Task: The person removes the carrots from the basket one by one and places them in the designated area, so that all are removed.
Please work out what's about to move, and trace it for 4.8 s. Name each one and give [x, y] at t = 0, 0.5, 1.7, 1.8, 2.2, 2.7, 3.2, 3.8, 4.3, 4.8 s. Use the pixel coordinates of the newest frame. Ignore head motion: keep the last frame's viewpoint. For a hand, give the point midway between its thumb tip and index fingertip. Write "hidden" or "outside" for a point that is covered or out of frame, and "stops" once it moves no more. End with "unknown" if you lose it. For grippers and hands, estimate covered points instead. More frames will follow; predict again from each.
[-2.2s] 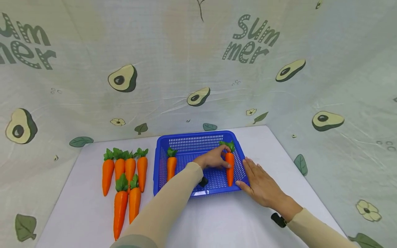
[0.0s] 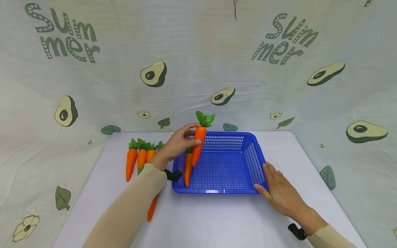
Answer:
orange toy carrot with green leaves: [199, 141] [175, 145] [122, 192] [123, 192] [125, 194] [127, 192] [128, 192] [129, 192] [131, 188] [131, 188]
left hand: [201, 134] [175, 138] [124, 185] [124, 186] [126, 188] [127, 186] [127, 186] [126, 186] [123, 178] [145, 159]

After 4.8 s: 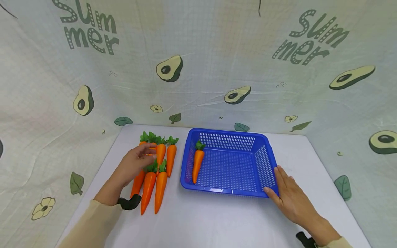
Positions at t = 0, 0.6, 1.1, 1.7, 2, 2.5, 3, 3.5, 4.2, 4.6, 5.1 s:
orange toy carrot with green leaves: [198, 163] [198, 163] [198, 166] [209, 168] [215, 175] [215, 176] [221, 167] [221, 156] [199, 141] [173, 146] [133, 160]
left hand: [156, 153] [203, 145] [211, 150] [218, 158] [225, 173] [223, 178] [230, 164] [227, 151] [201, 134] [174, 134] [133, 151]

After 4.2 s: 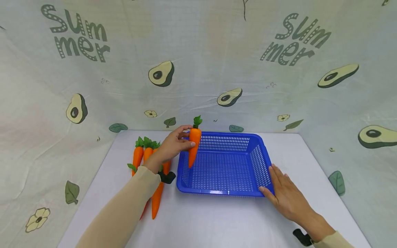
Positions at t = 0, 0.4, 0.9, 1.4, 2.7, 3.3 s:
orange toy carrot with green leaves: [194, 143] [169, 149] [129, 165] [117, 184] [122, 189] [122, 189]
left hand: [195, 136] [168, 137] [128, 156] [116, 178] [120, 183] [119, 184]

